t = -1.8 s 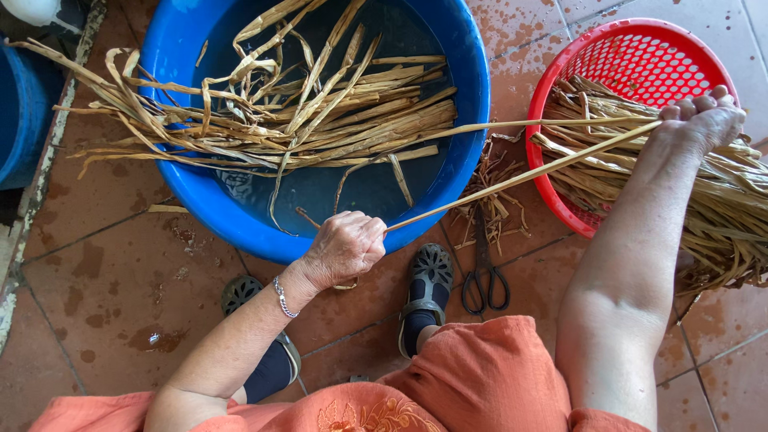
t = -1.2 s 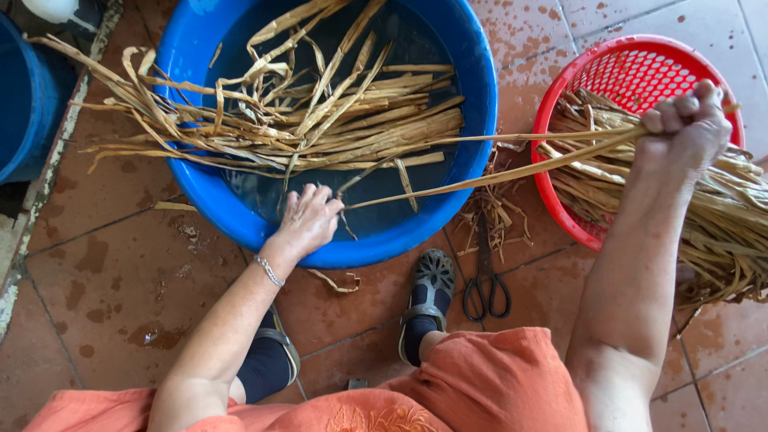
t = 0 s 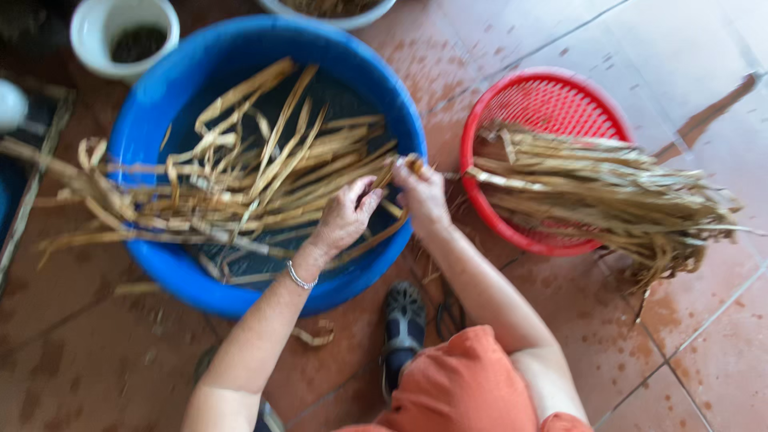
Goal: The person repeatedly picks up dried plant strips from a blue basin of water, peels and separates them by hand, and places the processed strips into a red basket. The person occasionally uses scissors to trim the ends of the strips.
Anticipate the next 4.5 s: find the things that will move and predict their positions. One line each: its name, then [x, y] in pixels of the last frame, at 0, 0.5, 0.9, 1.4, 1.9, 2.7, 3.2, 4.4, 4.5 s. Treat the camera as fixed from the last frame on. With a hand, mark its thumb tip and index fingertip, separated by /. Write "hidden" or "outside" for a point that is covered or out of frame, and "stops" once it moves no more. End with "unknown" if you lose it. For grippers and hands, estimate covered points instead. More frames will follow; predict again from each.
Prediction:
bundle of dried plant strips: [398, 210] [411, 152] [422, 167] [408, 175] [413, 184] [388, 228] [411, 243] [401, 224] [401, 220]
left hand: [376, 195]/[372, 183] [406, 163]/[401, 168] [412, 180]/[405, 187] [390, 201]/[384, 209] [377, 240]/[372, 246] [321, 267]/[321, 255] [323, 217]/[320, 216] [391, 191]/[391, 190] [394, 187]/[394, 188]
right hand: [397, 164]/[391, 164] [419, 136]/[406, 142] [438, 127]/[433, 129] [458, 117]/[451, 120] [480, 113]/[478, 118] [394, 184]/[386, 188] [408, 187]/[406, 193] [402, 176]/[395, 174] [407, 174]/[394, 172]

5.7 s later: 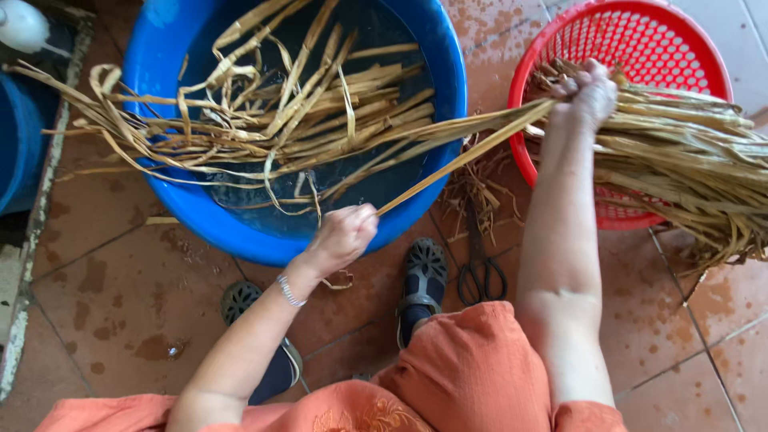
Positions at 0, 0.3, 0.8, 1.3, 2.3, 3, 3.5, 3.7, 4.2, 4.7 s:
bundle of dried plant strips: [486, 130] [473, 145] [428, 185] [435, 175] [465, 151] [434, 180] [428, 171] [439, 154] [439, 147] [470, 121]
left hand: [370, 218]/[367, 222] [315, 201]/[317, 193] [377, 129]/[375, 131] [425, 141]/[425, 139] [332, 197]/[343, 186] [383, 141]/[379, 136] [430, 132]/[431, 142] [435, 138]/[433, 151] [426, 173]/[421, 181] [377, 218]/[371, 222]
right hand: [602, 53]/[589, 56] [534, 83]/[518, 89] [436, 123]/[424, 125] [446, 117]/[439, 116] [539, 83]/[531, 86] [448, 115]/[439, 113] [439, 114]/[422, 118] [456, 99]/[445, 106] [490, 80]/[482, 83] [580, 53]/[568, 57]

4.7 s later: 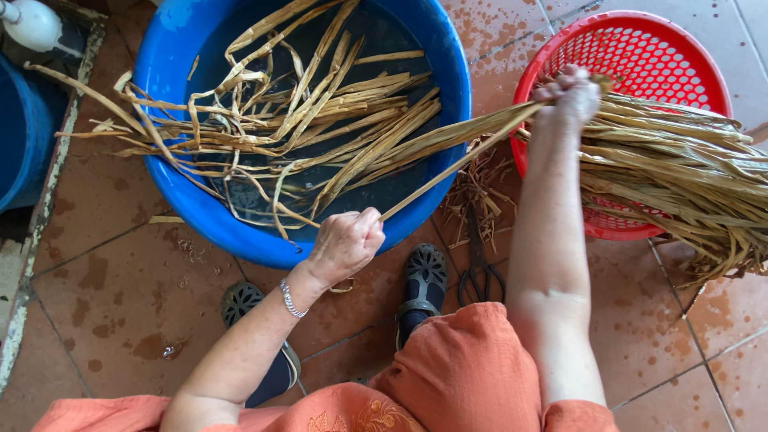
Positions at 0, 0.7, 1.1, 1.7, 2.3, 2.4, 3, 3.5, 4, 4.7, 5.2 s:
bundle of dried plant strips: [474, 130] [458, 158] [435, 188] [425, 179] [452, 142] [454, 151] [461, 145] [467, 134] [437, 155] [419, 187] [416, 180]
pale yellow plant strip: hidden hidden hidden hidden hidden hidden hidden [379, 149] [379, 149] [374, 155] [392, 164]
left hand: [379, 222]/[373, 226] [327, 176]/[335, 167] [370, 152]/[367, 152] [408, 156]/[414, 153] [442, 145]/[438, 155] [442, 159]/[437, 170] [402, 204]/[395, 212] [356, 241]/[346, 246] [307, 196]/[310, 187] [365, 170]/[364, 167] [411, 148]/[415, 144]
right hand: [583, 66]/[571, 69] [499, 95]/[485, 102] [449, 133]/[450, 132] [427, 129]/[424, 127] [481, 105]/[471, 107] [494, 95]/[485, 99] [534, 76]/[522, 77] [580, 64]/[578, 58] [481, 111]/[476, 107] [439, 126]/[426, 130] [421, 132]/[409, 129]

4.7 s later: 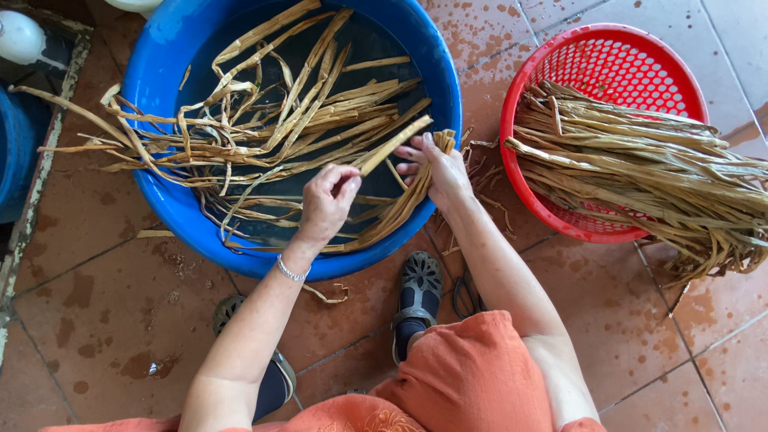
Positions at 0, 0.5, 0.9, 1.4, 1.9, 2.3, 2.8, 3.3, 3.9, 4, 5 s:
bundle of dried plant strips: [410, 194] [408, 188] [420, 161] [434, 163] [450, 152] [426, 187] [416, 194] [427, 188] [410, 191] stops
wide tan plant strip: hidden hidden hidden hidden hidden [378, 172] [379, 165] [378, 164] [360, 138] [359, 140] [364, 172]
pale yellow plant strip: [366, 164] [383, 173] [408, 161] [417, 189] [400, 191] hidden hidden hidden hidden hidden hidden
left hand: [357, 180]/[356, 176] [402, 157]/[405, 153] [410, 153]/[410, 166] [385, 217]/[379, 226] [306, 239]/[308, 241] [370, 177]/[361, 167] [389, 163]/[392, 161] [388, 170]/[387, 163] [347, 137]/[352, 126] [348, 140]/[350, 132] [376, 167]/[375, 159]
right hand: [429, 134]/[416, 139] [411, 141]/[400, 139] [439, 117]/[433, 120] [509, 96]/[499, 100] [537, 87]/[524, 94] [462, 122]/[454, 131] [428, 132]/[419, 126] [440, 129]/[442, 120] [410, 164]/[400, 153] [410, 163]/[403, 156] [409, 174]/[397, 160]

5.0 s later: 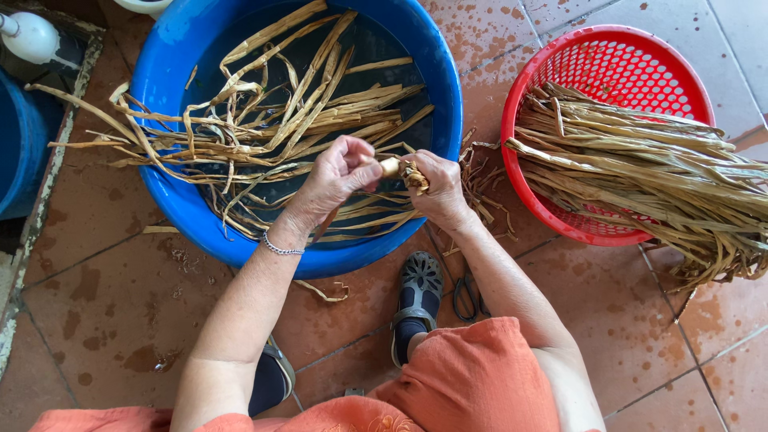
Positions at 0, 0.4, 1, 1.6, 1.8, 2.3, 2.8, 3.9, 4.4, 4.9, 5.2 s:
bundle of dried plant strips: [410, 192] [406, 193] [420, 189] [413, 183] [426, 170] [429, 149] [424, 144] [472, 121] [466, 138] [424, 195] [423, 197]
wide tan plant strip: [366, 172] [376, 178] [389, 158] [405, 156] [422, 152] [425, 159] [424, 167] [431, 176] [409, 173] hidden hidden
left hand: [378, 166]/[378, 159] [395, 177]/[396, 159] [391, 162]/[390, 138] [417, 138]/[422, 145] [427, 140]/[424, 150] [420, 164]/[426, 184] [411, 189]/[416, 204] [326, 251]/[330, 272] [295, 228]/[292, 230] [352, 149]/[351, 144] [364, 151]/[362, 148]
right hand: [411, 174]/[400, 161] [408, 177]/[400, 162] [421, 140]/[418, 133] [428, 123]/[410, 120] [448, 108]/[438, 114] [471, 81]/[458, 89] [494, 65]/[483, 71] [612, 42]/[600, 35] [555, 59]/[541, 69] [448, 138]/[447, 146] [438, 140]/[430, 139]

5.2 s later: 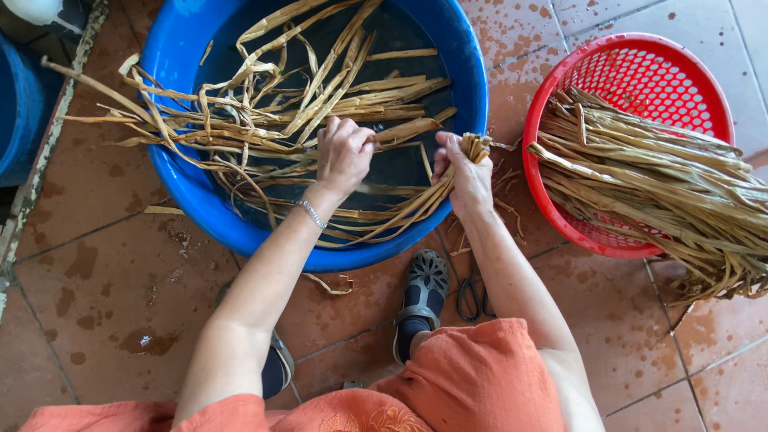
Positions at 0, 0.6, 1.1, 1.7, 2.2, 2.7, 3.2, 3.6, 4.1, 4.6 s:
bundle of dried plant strips: [432, 194] [431, 194] [430, 195] [425, 200] [424, 202] [419, 205] [425, 196] [428, 190] [435, 187] [429, 181]
thick brown plant strip: [360, 142] [359, 146] [364, 185] [358, 165] [356, 183] [368, 196] [380, 190] [388, 190] [384, 183] [402, 168]
left hand: [375, 143]/[372, 139] [369, 152]/[376, 132] [387, 182]/[388, 194] [368, 167]/[368, 158] [381, 180]/[377, 178] [399, 197]/[404, 178] [396, 152]/[398, 159] [398, 183]/[406, 166] [373, 194]/[375, 184] [440, 136]/[439, 141]
right hand: [452, 137]/[444, 136] [427, 163]/[422, 132] [434, 169]/[426, 149] [411, 170]/[414, 165] [412, 179]/[410, 169] [419, 192]/[407, 173] [408, 170]/[409, 159] [441, 134]/[444, 135] [463, 124]/[454, 116] [451, 119]/[437, 120]

